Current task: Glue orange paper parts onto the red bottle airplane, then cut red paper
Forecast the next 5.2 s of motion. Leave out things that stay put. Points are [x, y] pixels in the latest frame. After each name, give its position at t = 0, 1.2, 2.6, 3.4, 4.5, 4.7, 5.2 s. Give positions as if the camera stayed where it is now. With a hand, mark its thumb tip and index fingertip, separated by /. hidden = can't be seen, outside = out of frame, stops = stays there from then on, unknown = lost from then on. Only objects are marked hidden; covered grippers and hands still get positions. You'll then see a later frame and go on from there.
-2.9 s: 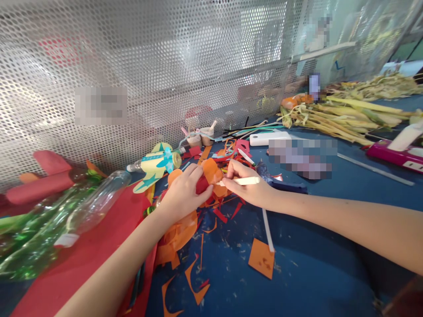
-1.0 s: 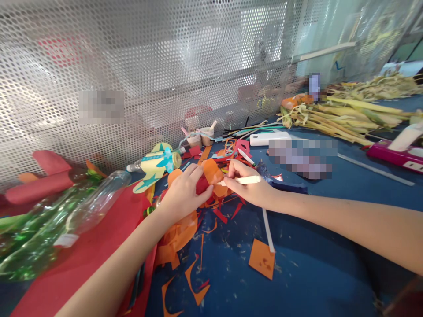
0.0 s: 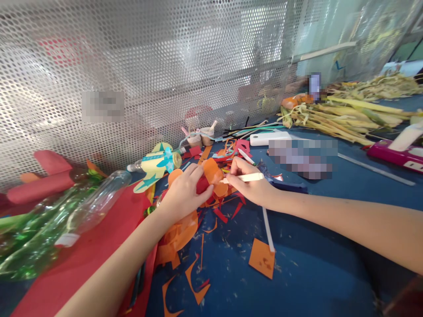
right hand: [225, 177]/[236, 179] [224, 179]/[235, 179] [223, 181]/[233, 181] [221, 185]/[231, 184] stops

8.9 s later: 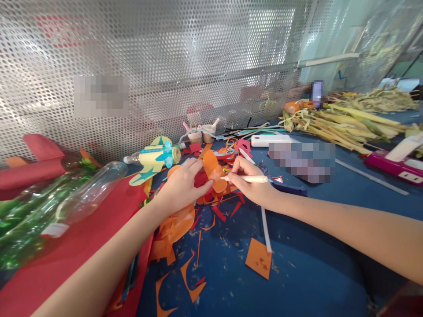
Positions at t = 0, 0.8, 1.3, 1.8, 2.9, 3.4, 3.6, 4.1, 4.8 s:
cream-white marker pen: [246, 179] [246, 178] [246, 178] [246, 179] [246, 178] [245, 180] [250, 176] [249, 171] [247, 173]
left hand: [211, 181]/[208, 172] [211, 180]/[209, 171] [211, 180]/[209, 171] [211, 180]/[208, 171] [211, 180]/[208, 171] [211, 181]/[208, 171] [211, 180]/[208, 170] [201, 173]/[205, 164] [187, 164]/[194, 157]
right hand: [226, 176]/[236, 179] [227, 176]/[237, 178] [228, 175]/[237, 178] [227, 176]/[236, 178] [227, 176]/[236, 178] [227, 177]/[236, 179] [232, 171]/[240, 175] [235, 164]/[237, 165] [234, 165]/[230, 166]

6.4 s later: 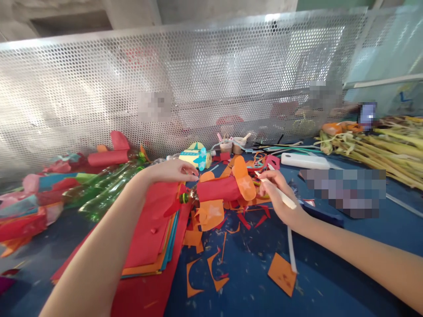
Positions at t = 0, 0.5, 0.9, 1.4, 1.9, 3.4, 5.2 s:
cream-white marker pen: [278, 192] [275, 191] [275, 190] [274, 190] [275, 191] [272, 190] [268, 206]
left hand: [195, 181]/[196, 180] [210, 200]/[206, 188] [202, 220]/[208, 220] [205, 230]/[211, 233] [202, 233]/[208, 235] [193, 227]/[197, 233] [208, 204]/[213, 183]
right hand: [264, 182]/[260, 181] [261, 184]/[260, 181] [261, 184]/[260, 182] [261, 183]/[260, 181] [260, 183]/[260, 181] [258, 184]/[260, 182] [250, 201]/[254, 203]

